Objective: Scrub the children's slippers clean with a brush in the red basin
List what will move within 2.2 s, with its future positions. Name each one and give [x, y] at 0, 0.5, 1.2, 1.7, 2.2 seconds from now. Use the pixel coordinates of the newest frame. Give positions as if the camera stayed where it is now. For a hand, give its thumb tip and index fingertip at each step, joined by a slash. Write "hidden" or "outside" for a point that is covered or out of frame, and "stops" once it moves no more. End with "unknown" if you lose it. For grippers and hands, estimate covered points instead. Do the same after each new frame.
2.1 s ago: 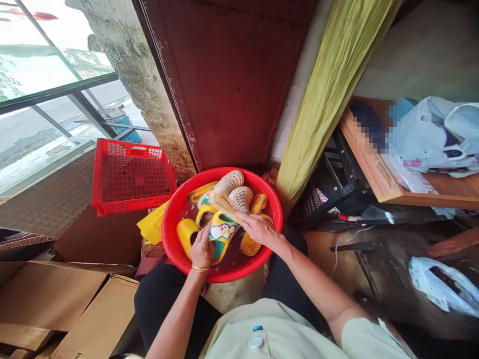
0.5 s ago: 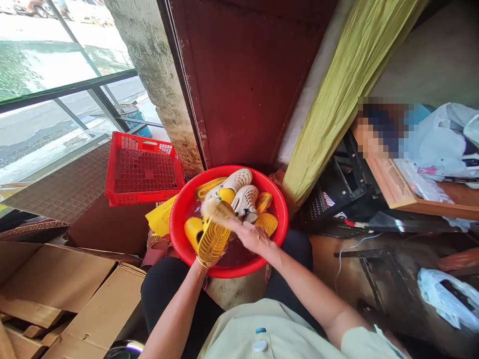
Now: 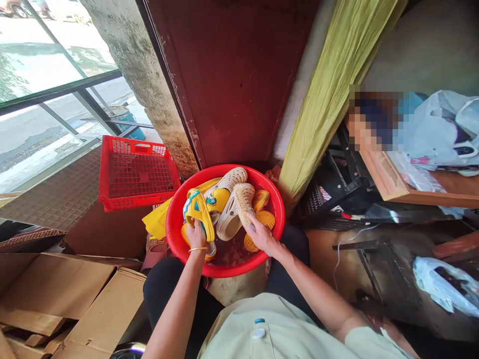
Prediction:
wooden scrub brush: [243, 206] [245, 218] [239, 226] [268, 209] [265, 211]
yellow cartoon slipper with teal insole: hidden [214, 205] [211, 199] [226, 195] [226, 195]
plain yellow slipper: [189, 236] [189, 236] [189, 236] [189, 236] [203, 239]
right hand: [247, 228]/[243, 213] [257, 242]/[249, 228] [254, 240]/[243, 232] [272, 227]/[269, 215] [271, 231]/[267, 218]

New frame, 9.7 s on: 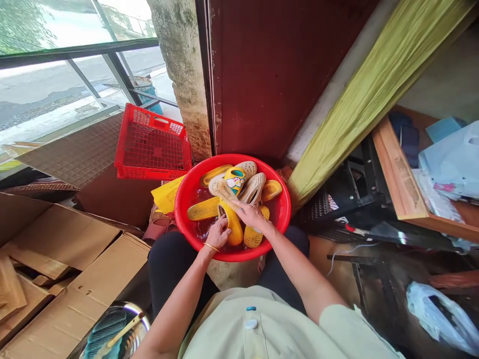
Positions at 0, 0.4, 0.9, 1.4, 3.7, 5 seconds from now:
wooden scrub brush: [228, 195] [235, 221] [231, 207] [236, 220] [280, 188] [270, 197]
yellow slide slipper: [231, 224] [236, 237] [234, 232] [226, 233] [246, 179] [263, 183]
left hand: [229, 232]/[229, 232] [232, 227]/[230, 219] [239, 229]/[237, 231] [229, 221]/[228, 221] [227, 168]/[224, 173] [245, 226]/[248, 214]
right hand: [237, 210]/[230, 199] [246, 234]/[239, 226] [245, 224]/[236, 213] [252, 239]/[242, 227] [272, 208]/[278, 194] [268, 215]/[274, 201]

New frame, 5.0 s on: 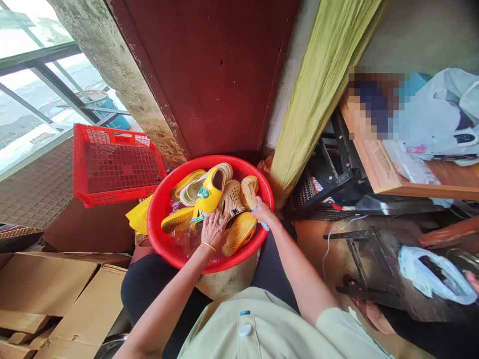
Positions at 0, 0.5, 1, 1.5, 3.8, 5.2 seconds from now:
wooden scrub brush: [251, 194] [253, 196] [243, 203] [227, 207] [263, 193] [250, 192]
yellow cartoon slipper with teal insole: [239, 233] [239, 232] [196, 230] [195, 233] [204, 191] [201, 197]
beige perforated clog: [231, 200] [231, 200] [231, 200] [231, 200] [231, 200] [225, 221]
left hand: [228, 231]/[230, 218] [240, 239]/[240, 225] [197, 229]/[198, 213] [207, 227]/[199, 212] [205, 189]/[193, 181] [223, 237]/[223, 216]
right hand: [252, 214]/[256, 197] [249, 214]/[255, 200] [242, 218]/[243, 205] [236, 224]/[227, 211] [258, 212]/[263, 198] [251, 210]/[254, 205]

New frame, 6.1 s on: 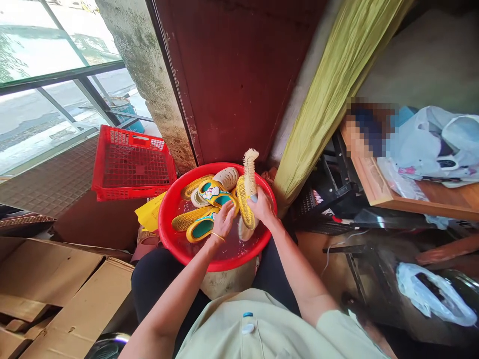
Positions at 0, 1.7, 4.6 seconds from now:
wooden scrub brush: [251, 175] [216, 216] [208, 211]
yellow cartoon slipper with blue insole: [244, 202] [203, 227] [200, 227]
left hand: [237, 211]/[235, 201] [199, 227]/[205, 221] [210, 235]/[206, 237]
right hand: [248, 200]/[249, 189] [231, 232]/[223, 220] [221, 227]/[214, 217]

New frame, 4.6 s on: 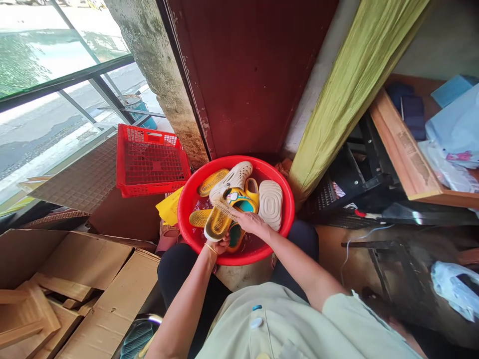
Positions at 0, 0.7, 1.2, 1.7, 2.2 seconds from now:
wooden scrub brush: [224, 205] [269, 194] [270, 195] [270, 197] [234, 215]
yellow cartoon slipper with blue insole: [218, 221] [242, 199] [259, 191] stops
left hand: [228, 229]/[223, 231] [237, 199]/[240, 205] [247, 227]/[237, 212] [224, 229]/[224, 220] [224, 230]/[227, 225]
right hand: [238, 221]/[230, 211] [272, 209]/[272, 199] [270, 213]/[271, 200] [267, 216]/[270, 202] [252, 230]/[244, 219]

